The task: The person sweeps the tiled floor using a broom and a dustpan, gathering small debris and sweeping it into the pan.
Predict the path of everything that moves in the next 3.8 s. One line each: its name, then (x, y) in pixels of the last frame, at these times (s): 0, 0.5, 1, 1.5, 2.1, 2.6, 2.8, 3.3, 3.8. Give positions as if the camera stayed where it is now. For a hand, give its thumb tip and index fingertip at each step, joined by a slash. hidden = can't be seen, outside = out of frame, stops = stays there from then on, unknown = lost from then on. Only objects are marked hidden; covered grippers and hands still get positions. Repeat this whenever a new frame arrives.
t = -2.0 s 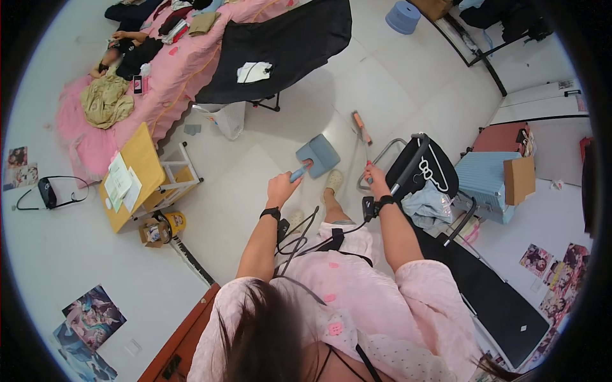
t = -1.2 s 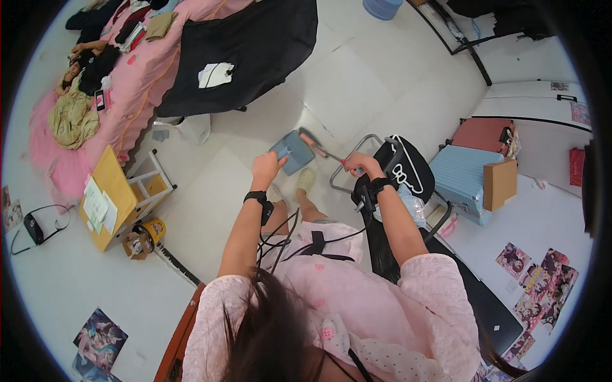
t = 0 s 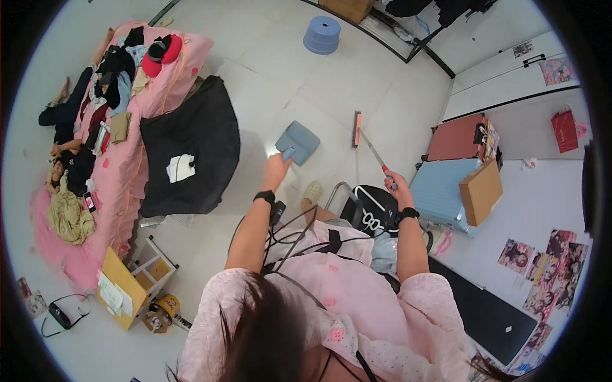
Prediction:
blue long-handled dustpan: (296, 143) (301, 108) (280, 98) (274, 83) (271, 75) (263, 56) (250, 48) (232, 47) (223, 48)
broom with orange head: (358, 130) (384, 110) (349, 77) (307, 49) (272, 60) (265, 34) (257, 19) (209, 37) (212, 42)
left hand: (292, 160)/(283, 160) (287, 120)/(278, 125) (262, 112)/(255, 119) (266, 103)/(260, 111) (272, 91)/(266, 98) (248, 65)/(241, 74) (242, 61)/(238, 71) (233, 56)/(232, 66) (220, 57)/(220, 67)
right hand: (387, 170)/(387, 170) (397, 128)/(396, 129) (361, 90)/(361, 91) (309, 73)/(310, 75) (302, 56)/(306, 54) (296, 23)/(299, 23) (285, 20)/(288, 21) (244, 31)/(245, 33) (247, 30)/(249, 32)

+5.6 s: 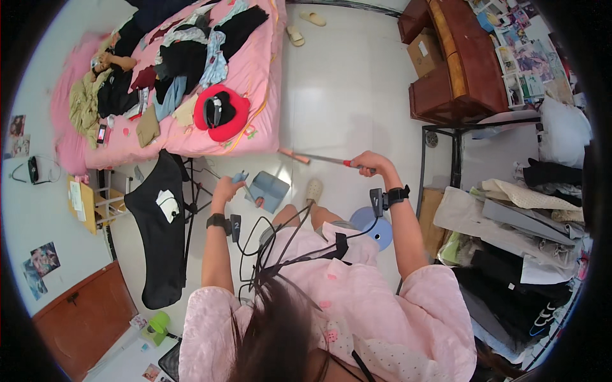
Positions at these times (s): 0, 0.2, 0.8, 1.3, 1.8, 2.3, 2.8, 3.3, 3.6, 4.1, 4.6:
blue long-handled dustpan: (267, 192) (285, 166) (299, 111) (288, 100) (292, 93) (296, 94) (301, 93) (340, 54) (371, 52) (396, 59) (396, 58)
broom with orange head: (295, 156) (332, 115) (331, 66) (298, 40) (295, 65) (300, 56) (316, 85) (378, 44) (418, 57) (416, 66) (410, 62)
left hand: (243, 184)/(233, 192) (259, 162)/(248, 169) (272, 127)/(264, 135) (282, 121)/(273, 129) (294, 123)/(288, 133) (292, 125)/(286, 135) (292, 106)/(283, 115) (328, 73)/(319, 75) (359, 62)/(349, 62) (382, 62)/(372, 61) (382, 55)/(373, 54)
right hand: (350, 166)/(352, 169) (367, 147)/(367, 148) (354, 102)/(356, 100) (322, 69)/(324, 70) (333, 78)/(338, 81) (340, 62)/(344, 61) (375, 85)/(381, 85) (411, 84)/(411, 89) (427, 92)/(425, 96) (415, 95)/(414, 101) (420, 99)/(419, 106)

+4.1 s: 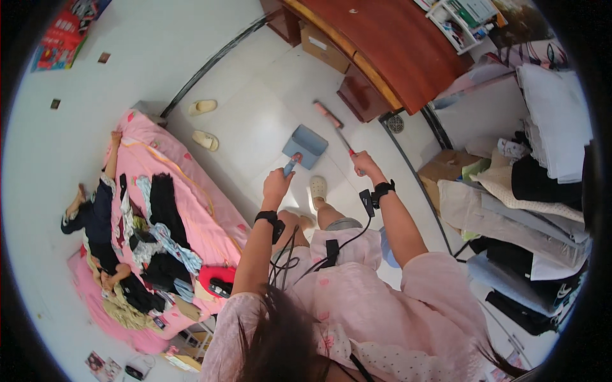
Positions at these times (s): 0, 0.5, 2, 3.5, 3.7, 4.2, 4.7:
blue long-handled dustpan: (304, 147) (302, 142) (342, 138) (327, 136) (318, 131) (272, 106) (248, 56)
broom with orange head: (328, 115) (319, 121) (408, 152) (340, 137) (332, 134) (294, 77) (286, 26)
left hand: (294, 173)/(284, 177) (287, 160)/(278, 163) (312, 152)/(299, 148) (304, 143)/(295, 140) (299, 138)/(291, 134) (244, 105)/(236, 109) (222, 81)/(215, 89)
right hand: (351, 154)/(353, 164) (359, 169)/(362, 169) (389, 187)/(385, 192) (359, 184)/(360, 194) (349, 180)/(353, 186) (329, 117)/(333, 124) (304, 58)/(307, 63)

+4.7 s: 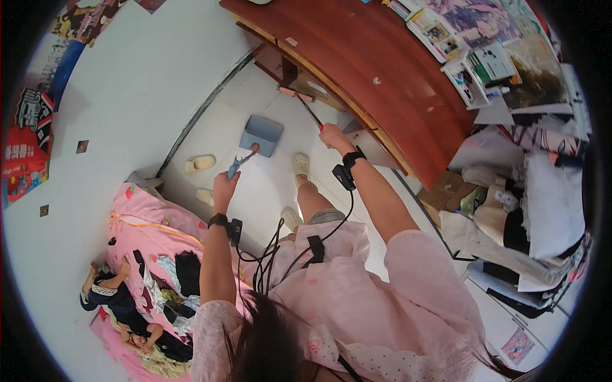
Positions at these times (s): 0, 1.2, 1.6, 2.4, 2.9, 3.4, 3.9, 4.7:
blue long-handled dustpan: (260, 137) (250, 114) (243, 109) (245, 112) (247, 110) (243, 114) (241, 112) (235, 112)
broom with orange head: (296, 95) (254, 98) (230, 59) (254, 103) (240, 54) (214, 92) (236, 59) (184, 123)
left hand: (239, 173)/(232, 181) (248, 141)/(241, 147) (246, 144)/(240, 152) (251, 136)/(245, 142) (254, 138)/(248, 145) (247, 143)/(240, 151) (240, 148)/(236, 155) (251, 153)/(246, 159)
right hand: (321, 135)/(325, 141) (293, 110)/(300, 113) (261, 85)/(264, 87) (314, 123)/(314, 127) (269, 82)/(269, 86) (249, 99)/(252, 101) (257, 81)/(259, 83) (227, 134)/(230, 135)

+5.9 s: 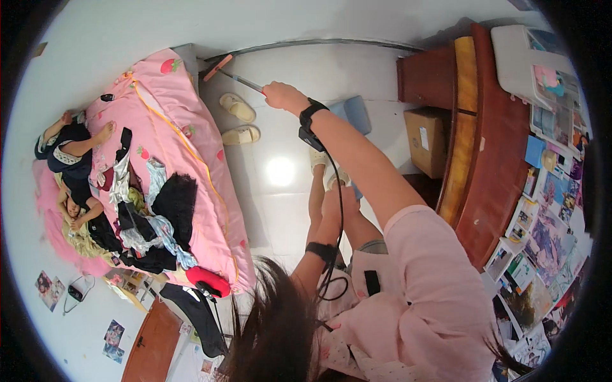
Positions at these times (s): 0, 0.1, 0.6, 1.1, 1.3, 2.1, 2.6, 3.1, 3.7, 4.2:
blue long-handled dustpan: (351, 116) (348, 115) (351, 121) (372, 128) (378, 128) (381, 134) (377, 137) (364, 149) (361, 158) (373, 137)
broom with orange head: (219, 68) (216, 71) (286, 59) (361, 82) (364, 72) (388, 81) (388, 72) (370, 73) (336, 90) (387, 84)
left hand: (342, 182)/(347, 174) (327, 182)/(338, 175) (360, 198)/(349, 198) (364, 184)/(355, 180) (369, 178)/(357, 176) (367, 180)/(352, 176) (363, 194)/(345, 195) (340, 197)/(329, 196) (321, 201)/(308, 203) (328, 171)/(313, 170)
right hand: (272, 97)/(272, 98) (267, 95)/(267, 95) (362, 109)/(360, 104) (414, 172)/(413, 162) (414, 169)/(414, 161) (424, 167)/(423, 161) (415, 137)/(413, 140) (422, 153)/(420, 145) (400, 142)/(396, 140) (425, 171)/(424, 162)

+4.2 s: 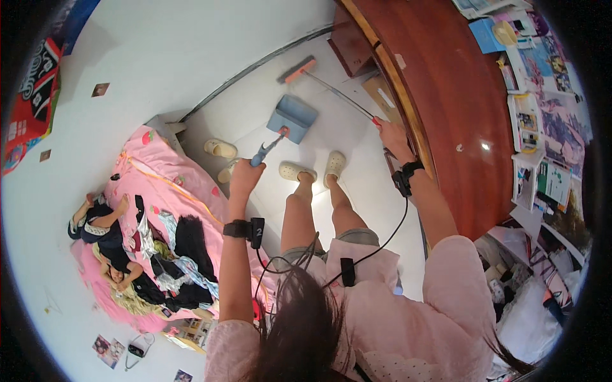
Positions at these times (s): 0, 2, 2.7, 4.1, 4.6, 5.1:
blue long-handled dustpan: (292, 119) (261, 145) (258, 149) (263, 145) (260, 147) (251, 153)
broom with orange head: (298, 70) (267, 133) (274, 146) (275, 130) (302, 98) (285, 106)
left hand: (262, 165)/(254, 169) (237, 160)/(229, 163) (228, 166)/(219, 171) (242, 177)/(234, 184) (224, 185)/(218, 187) (224, 176)/(218, 180)
right hand: (381, 126)/(377, 118) (311, 166)/(314, 173) (314, 178)/(317, 184) (310, 185)/(312, 184) (342, 146)/(345, 151) (315, 158)/(317, 158)

